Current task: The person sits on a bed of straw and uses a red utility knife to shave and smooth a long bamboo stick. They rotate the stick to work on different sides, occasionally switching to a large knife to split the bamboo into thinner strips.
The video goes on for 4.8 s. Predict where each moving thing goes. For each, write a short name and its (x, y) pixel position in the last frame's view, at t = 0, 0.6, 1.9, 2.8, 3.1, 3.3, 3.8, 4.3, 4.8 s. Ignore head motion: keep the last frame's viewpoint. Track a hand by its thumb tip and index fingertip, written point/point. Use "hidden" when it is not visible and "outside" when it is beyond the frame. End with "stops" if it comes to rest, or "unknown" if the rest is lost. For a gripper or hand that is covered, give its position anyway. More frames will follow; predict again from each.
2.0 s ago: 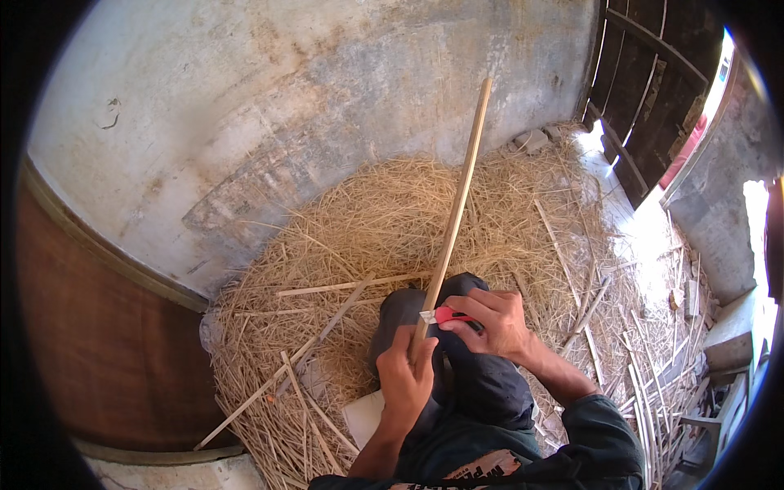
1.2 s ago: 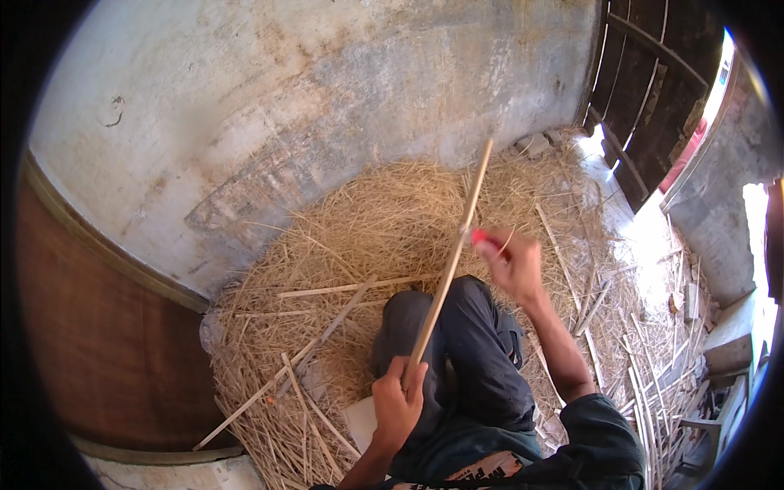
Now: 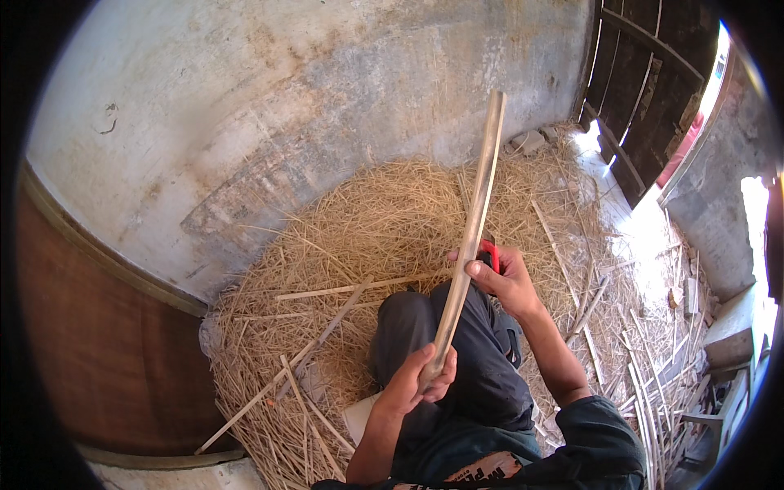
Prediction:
long bamboo strip: (472, 243) (470, 238) (469, 219) (466, 231) (459, 230) (453, 234) (456, 277) (440, 289) (458, 232)
red utility knife: (491, 255) (494, 259) (487, 298) (472, 293) (466, 291) (461, 292) (512, 208) (554, 180) (460, 315)
left hand: (427, 341)/(453, 363) (425, 332)/(459, 360) (435, 320)/(451, 312) (438, 329)/(427, 313) (429, 334)/(420, 319) (424, 336)/(413, 320) (423, 363)/(417, 351) (412, 371)/(409, 360) (430, 335)/(431, 324)
right hand: (466, 266)/(451, 258) (471, 271)/(458, 264) (470, 310)/(475, 284) (461, 304)/(468, 282) (457, 302)/(463, 279) (453, 303)/(458, 279) (503, 213)/(511, 200) (548, 177)/(556, 176) (450, 326)/(453, 302)

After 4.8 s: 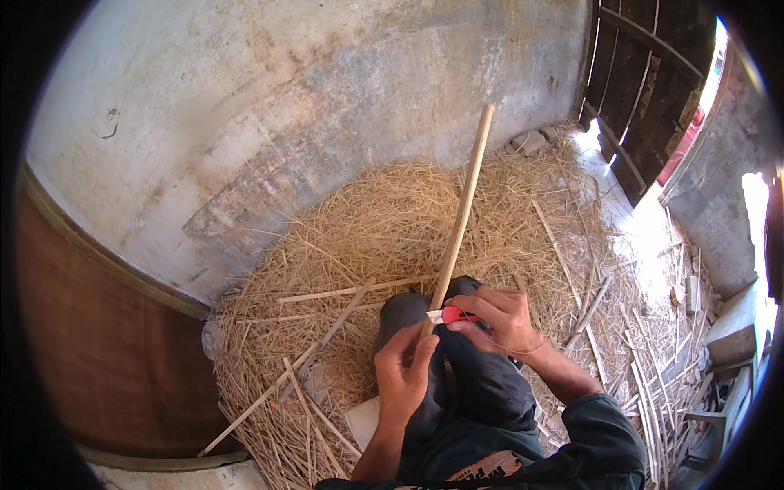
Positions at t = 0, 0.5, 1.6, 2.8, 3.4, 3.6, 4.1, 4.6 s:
long bamboo strip: (458, 233) (463, 229) (437, 281) (459, 222) (450, 260) (457, 285) (427, 268) (438, 242)
red utility knife: (461, 316) (456, 321) (568, 259) (454, 320) (481, 255) (520, 193) (481, 271) (447, 321)
left hand: (430, 336)/(432, 325) (431, 333)/(425, 329) (408, 363)/(422, 360) (431, 331)/(430, 334) (423, 352)/(422, 341) (424, 371)/(420, 361) (412, 351)/(426, 344) (423, 336)/(434, 338)
right hand: (451, 327)/(453, 303) (448, 330)/(452, 307) (584, 236)/(574, 237) (450, 330)/(453, 306) (474, 259)/(475, 245) (511, 191)/(513, 182) (471, 278)/(471, 266) (441, 331)/(446, 310)

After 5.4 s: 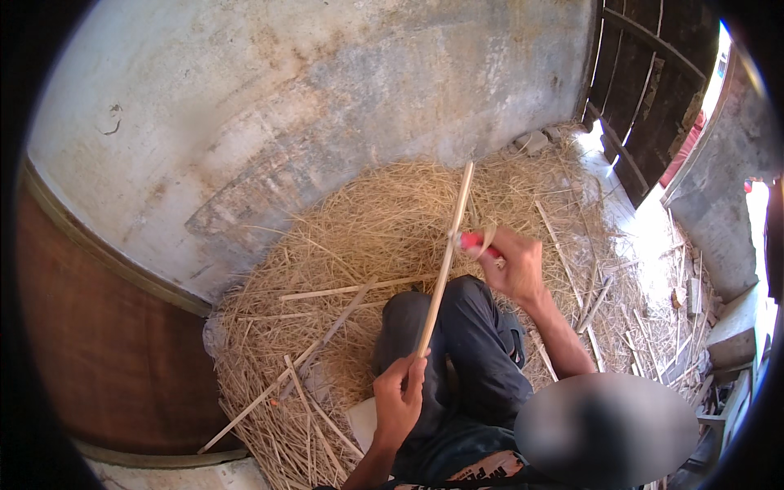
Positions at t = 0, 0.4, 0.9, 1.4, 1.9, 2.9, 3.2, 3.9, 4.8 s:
long bamboo strip: (443, 272) (424, 307) (432, 276) (470, 286) (464, 277) (455, 278) (454, 278) (451, 238) (455, 260)
red utility knife: (480, 245) (538, 202) (529, 245) (515, 245) (512, 254) (509, 258) (524, 254) (493, 281) (497, 237)
left hand: (420, 360)/(426, 352) (401, 379)/(418, 380) (409, 349)/(432, 354) (432, 352)/(460, 358) (436, 331)/(457, 328) (431, 329)/(457, 329) (429, 329)/(452, 329) (427, 317)/(441, 310) (434, 330)/(431, 320)
right hand: (470, 250)/(474, 238) (532, 205)/(542, 202) (519, 249)/(529, 241) (487, 247)/(478, 235) (477, 262)/(472, 258) (478, 266)/(473, 262) (490, 263)/(487, 257) (483, 293)/(483, 273) (486, 242)/(491, 226)

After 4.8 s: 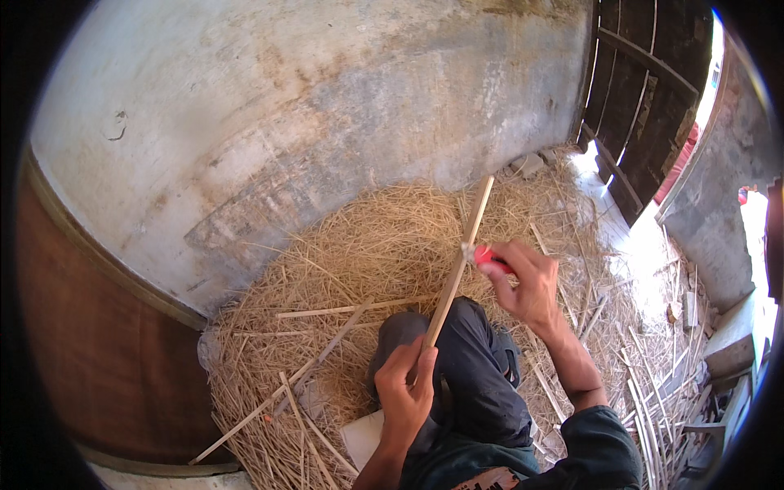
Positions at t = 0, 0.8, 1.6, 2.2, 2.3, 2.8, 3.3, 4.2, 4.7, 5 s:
long bamboo strip: (452, 282) (453, 272) (442, 290) (452, 299) (452, 318) (429, 312) (438, 288) (437, 303) (438, 291) (448, 343)
red utility knife: (492, 260) (456, 335) (460, 320) (485, 275) (506, 245) (494, 280) (449, 328) (457, 322) (448, 325) (531, 218)
left hand: (431, 348)/(427, 339) (443, 345)/(424, 334) (428, 350)/(432, 345) (436, 357)/(433, 351) (436, 373)/(431, 369) (414, 362)/(426, 368) (428, 344)/(432, 355) (419, 356)/(432, 376) (425, 348)/(429, 366) (424, 392)/(430, 411)
right hand: (481, 264)/(486, 249) (449, 340)/(451, 323) (452, 328)/(456, 310) (475, 280)/(478, 270) (500, 243)/(501, 234) (482, 282)/(485, 273) (441, 336)/(445, 318) (451, 329)/(454, 314) (443, 331)/(443, 318) (524, 216)/(524, 218)

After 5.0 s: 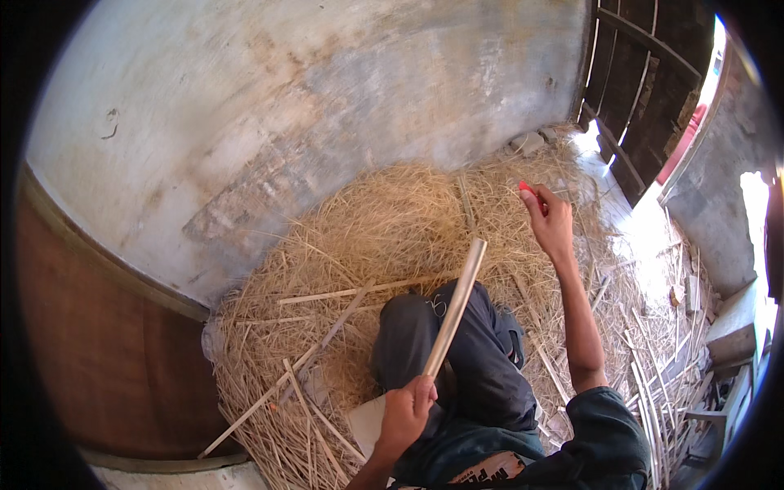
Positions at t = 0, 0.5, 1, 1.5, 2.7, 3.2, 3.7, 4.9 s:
long bamboo strip: (450, 325) (255, 351) (394, 305) (455, 310) (459, 233) (452, 236) (455, 282) (439, 272)
red utility knife: (532, 196) (507, 261) (494, 263) (525, 240) (459, 311) (458, 291) (498, 215) (520, 226)
left hand: (426, 376)/(433, 396) (242, 353)/(252, 324) (377, 324)/(380, 298) (389, 341)/(412, 321) (430, 333)/(427, 339) (424, 336)/(424, 340) (426, 360)/(425, 366) (398, 354)/(384, 354)
right hand: (525, 194)/(525, 196) (493, 264)/(497, 252) (484, 262)/(467, 244) (518, 224)/(497, 227) (453, 320)/(456, 297) (454, 300)/(460, 278) (492, 220)/(500, 205) (495, 227)/(489, 214)

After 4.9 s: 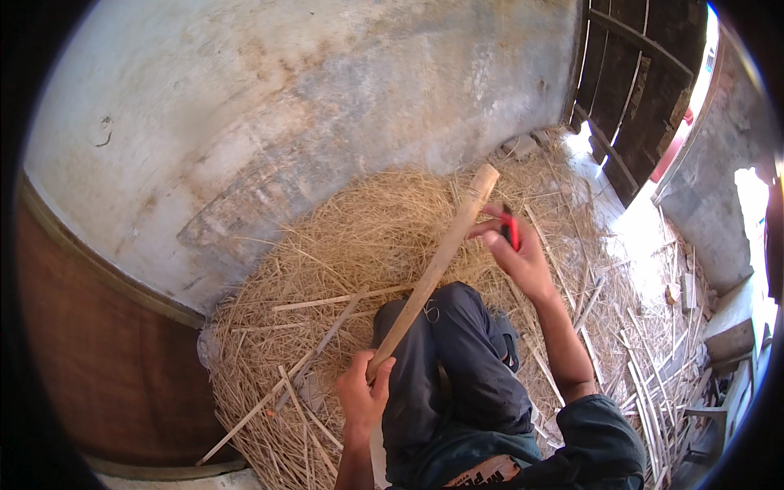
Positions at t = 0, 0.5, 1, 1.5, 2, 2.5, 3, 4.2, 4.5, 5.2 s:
long bamboo strip: (431, 277) (436, 280) (424, 311) (422, 308) (420, 291) (418, 309) (420, 301) (446, 245) (446, 247) (452, 293)
red utility knife: (511, 230) (493, 244) (505, 274) (500, 264) (481, 247) (497, 264) (495, 261) (457, 298) (458, 292) (490, 220)
left hand: (392, 359)/(378, 360) (394, 361)/(380, 359) (361, 375)/(351, 370) (362, 376)/(354, 371) (376, 369)/(367, 366) (358, 379)/(351, 373) (372, 370)/(367, 367) (420, 338)/(440, 355) (421, 345)/(440, 362) (426, 371)/(438, 389)
right hand: (486, 232)/(480, 219) (486, 253)/(483, 241) (503, 287)/(495, 290) (492, 282)/(486, 282) (478, 252)/(475, 249) (496, 275)/(486, 281) (495, 270)/(490, 264) (455, 312)/(456, 291) (458, 302)/(458, 283) (483, 223)/(489, 209)

